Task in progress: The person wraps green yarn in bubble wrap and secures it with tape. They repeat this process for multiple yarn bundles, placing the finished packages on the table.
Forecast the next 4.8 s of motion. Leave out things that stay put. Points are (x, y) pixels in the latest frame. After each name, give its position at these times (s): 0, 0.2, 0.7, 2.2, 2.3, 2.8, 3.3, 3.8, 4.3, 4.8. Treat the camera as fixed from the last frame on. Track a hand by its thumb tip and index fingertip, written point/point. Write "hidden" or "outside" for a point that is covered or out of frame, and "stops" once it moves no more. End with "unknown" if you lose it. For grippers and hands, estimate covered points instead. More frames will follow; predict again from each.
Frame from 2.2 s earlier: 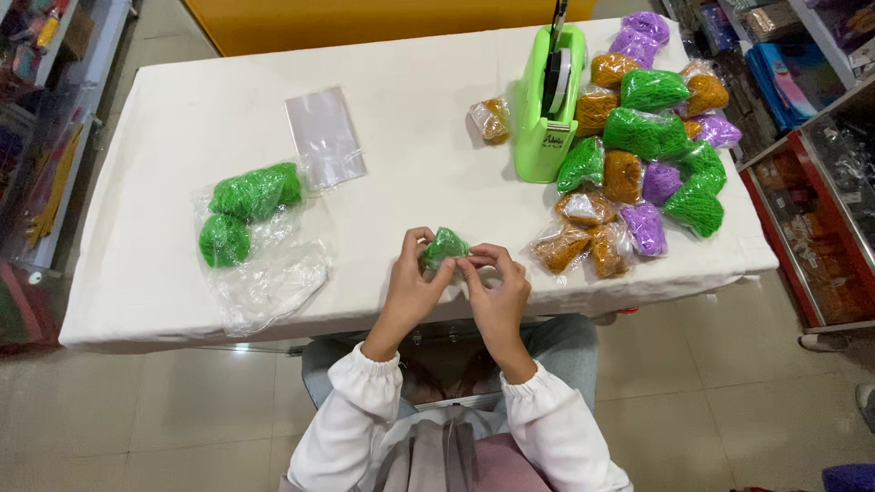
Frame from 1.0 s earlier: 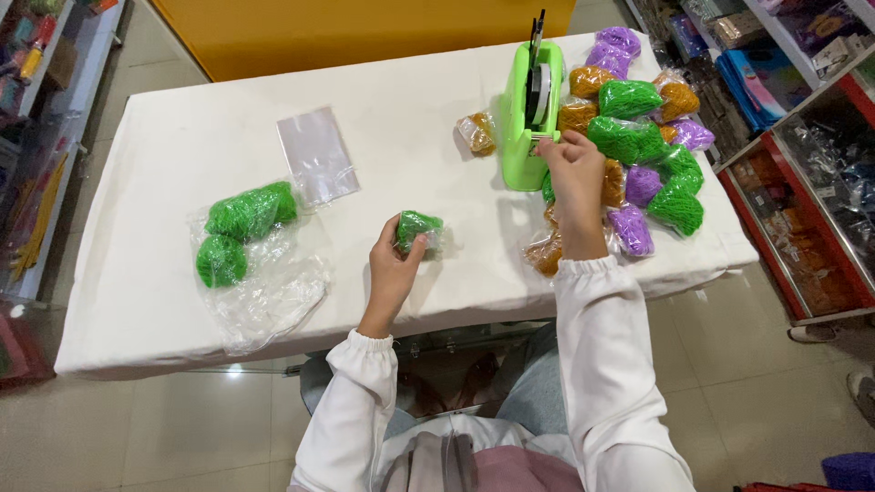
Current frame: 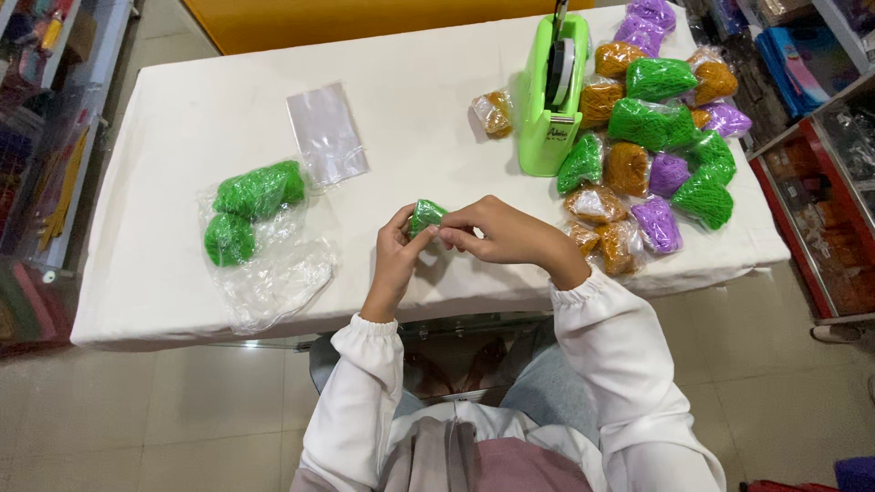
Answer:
small wrapped green yarn package: (427, 219) (425, 219) (426, 219) (527, 217) (599, 199) (686, 177) (685, 193) (670, 189) stops
stack of flat clear plastic bags: (327, 134) (327, 134) (327, 134) (327, 134) (327, 134) (327, 134) (327, 134) (321, 134) (373, 129) (378, 128)
left hand: (436, 228)/(430, 202) (437, 229)/(433, 204) (437, 233)/(438, 209) (412, 226)/(420, 211) (414, 231)/(422, 219) (422, 235)/(431, 229) (422, 233)/(431, 228) (392, 225)/(403, 228) (387, 198)/(371, 169) (379, 151)/(382, 152)
right hand: (443, 231)/(447, 248) (436, 236)/(448, 248) (438, 238)/(452, 240) (540, 228)/(551, 190) (620, 213)/(636, 182) (711, 177)/(718, 174) (697, 179)/(698, 172) (364, 178)/(349, 165) (399, 173)/(395, 167) (399, 181)/(392, 164)

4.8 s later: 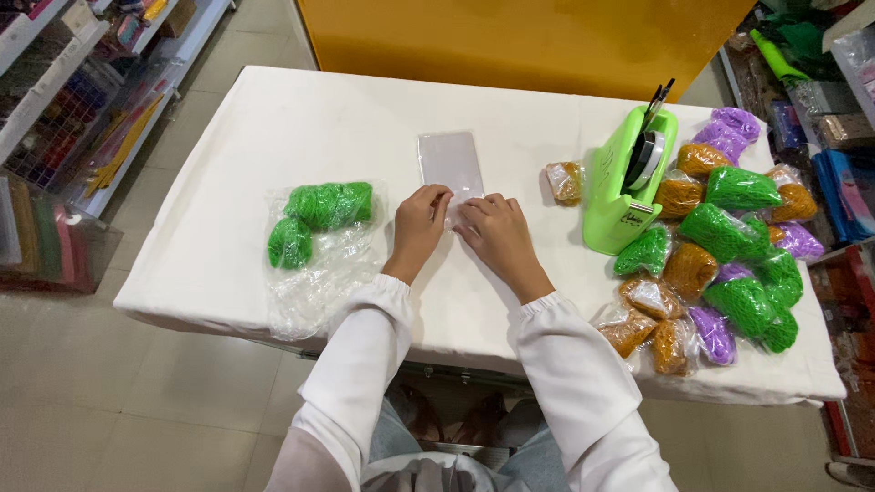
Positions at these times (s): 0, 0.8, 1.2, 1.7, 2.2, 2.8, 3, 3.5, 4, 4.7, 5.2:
single clear plastic wrapping bag: hidden hidden hidden hidden hidden hidden hidden (470, 298) (530, 226) (510, 181) (522, 182)
left hand: (449, 195)/(451, 196) (449, 194)/(452, 196) (478, 228)/(475, 206) (461, 224)/(473, 209) (475, 225)/(486, 193) (470, 229)/(488, 200) (468, 227)/(489, 203) (468, 203)/(486, 203) (417, 181)/(488, 166) (481, 186)/(471, 189) (499, 204)/(480, 204)
right hand: (461, 227)/(458, 209) (457, 228)/(458, 221) (473, 223)/(467, 218) (474, 222)/(463, 217) (478, 216)/(471, 211) (478, 222)/(470, 218) (485, 223)/(479, 222) (507, 350)/(510, 371) (577, 193)/(578, 190) (478, 199)/(484, 178) (493, 207)/(490, 204)

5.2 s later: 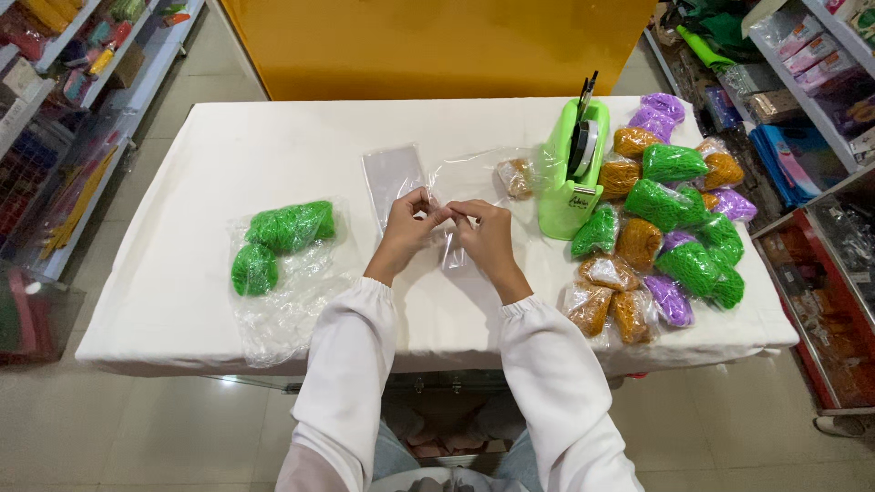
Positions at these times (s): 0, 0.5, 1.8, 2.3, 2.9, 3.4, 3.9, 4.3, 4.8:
single clear plastic wrapping bag: (472, 184) (467, 187) (447, 170) (458, 182) (483, 181) (441, 181) (283, 170) (142, 264) (169, 249)
left hand: (454, 207)/(436, 210) (393, 193)/(388, 181) (419, 192)/(422, 194) (417, 196)/(431, 162) (440, 207)/(465, 184) (413, 204)/(422, 177) (309, 241)/(245, 205) (184, 296)/(112, 294) (219, 289)/(149, 274)
right hand: (449, 211)/(445, 208) (451, 222)/(440, 217) (472, 212)/(448, 203) (484, 206)/(483, 195) (483, 196)/(505, 166) (488, 196)/(474, 196) (496, 212)/(494, 215) (303, 302)/(296, 309) (268, 278)/(276, 278)

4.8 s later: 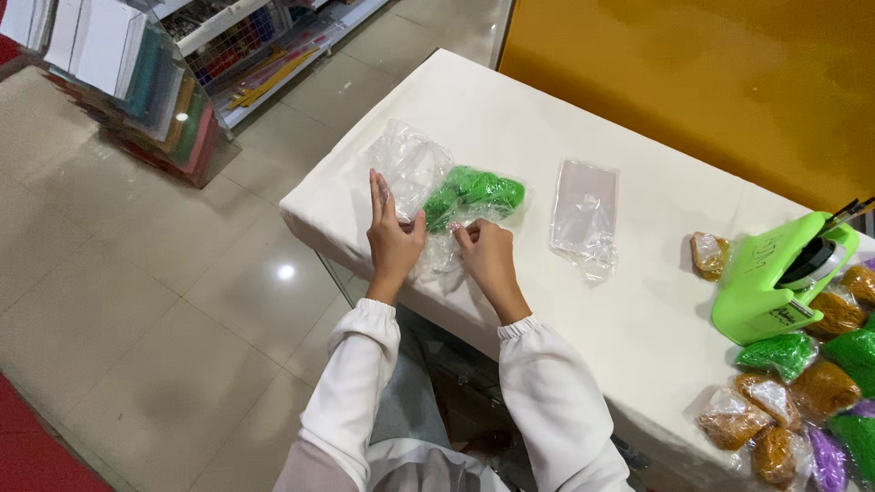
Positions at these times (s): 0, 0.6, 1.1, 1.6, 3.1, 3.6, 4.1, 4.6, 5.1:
single clear plastic wrapping bag: (407, 164) (396, 162) (419, 165) (417, 171) (449, 132) (470, 142) (470, 137) (485, 136) (748, 326)
large clear bag of green yarn: (458, 221) (458, 222) (470, 213) (461, 214) (467, 219) (468, 217) (473, 216) (496, 244) (496, 244)
green yarn ball: (436, 213) (436, 213) (436, 213) (436, 213) (440, 225) (438, 235) (473, 239) (645, 346) (632, 378)
left hand: (422, 216)/(383, 176) (413, 214)/(383, 178) (424, 209)/(395, 177) (394, 212)/(395, 183) (403, 162)/(441, 139) (421, 174)/(453, 152) (456, 179)/(452, 150) (495, 197)/(495, 156) (696, 343)/(754, 342)
right hand: (460, 227)/(462, 230) (435, 216)/(440, 204) (461, 230)/(461, 225) (444, 226)/(453, 199) (438, 236)/(452, 197) (448, 231)/(457, 233) (478, 252)/(492, 228) (683, 351)/(679, 332) (662, 384)/(657, 350)

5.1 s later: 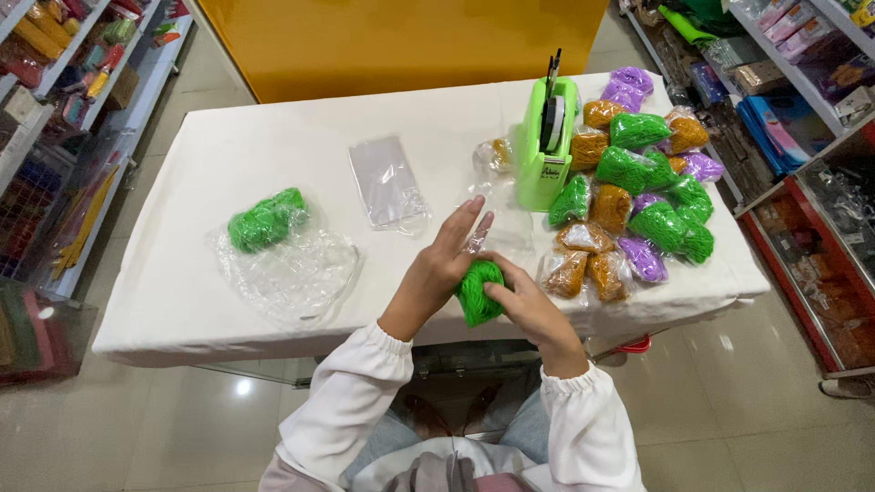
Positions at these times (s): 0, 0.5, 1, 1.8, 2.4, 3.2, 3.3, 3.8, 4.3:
single clear plastic wrapping bag: (485, 205) (500, 268) (511, 291) (511, 292) (507, 302) (470, 270) (472, 270) (484, 269) (475, 255)
green yarn ball: (480, 291) (479, 224) (465, 248) (461, 250) (453, 259) (408, 232) (419, 223) (404, 225) (391, 218)
left hand: (469, 240)/(491, 215) (526, 335)/(553, 331) (459, 275)/(408, 216) (445, 282)/(436, 236) (465, 279)/(455, 266) (408, 227)/(379, 205) (423, 227)/(415, 200) (453, 250)/(448, 218) (429, 257)/(432, 212)
right hand: (483, 283)/(473, 259) (466, 227)/(487, 204) (466, 263)/(464, 238) (449, 266)/(466, 237) (458, 263)/(471, 244) (512, 299)/(501, 302) (516, 297)/(504, 302) (551, 304)/(547, 303) (422, 250)/(427, 216)

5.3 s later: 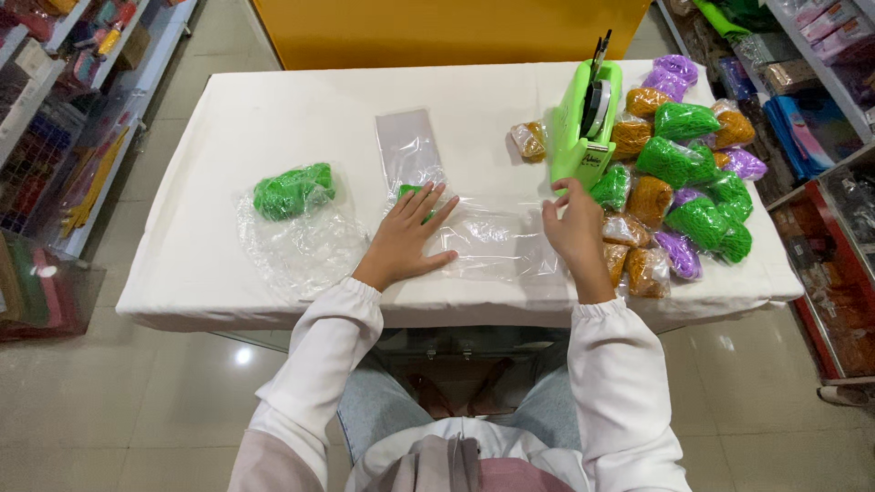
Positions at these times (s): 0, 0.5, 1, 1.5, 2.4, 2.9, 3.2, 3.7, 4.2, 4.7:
single clear plastic wrapping bag: (495, 245) (479, 237) (479, 268) (493, 260) (511, 252) (466, 260) (463, 259) (462, 254) (518, 254) (494, 245)
green yarn ball: (414, 198) (418, 205) (410, 256) (427, 260) (411, 248) (404, 247) (400, 247) (406, 250) (412, 253) (419, 257)
left hand: (458, 257)/(459, 201) (435, 314)/(442, 236) (407, 287)/(413, 280) (415, 246)/(420, 262) (471, 264)/(463, 231) (444, 246)/(439, 223) (442, 249)/(438, 224) (434, 242)/(433, 214) (433, 248)/(435, 208) (407, 256)/(394, 204)
right hand: (543, 206)/(554, 187) (503, 306)/(495, 266) (539, 298)/(530, 294) (575, 241)/(568, 221) (444, 279)/(440, 242) (482, 255)/(484, 224) (469, 245)/(478, 212) (478, 258)/(483, 227) (447, 248)/(454, 225) (415, 243)/(429, 253)

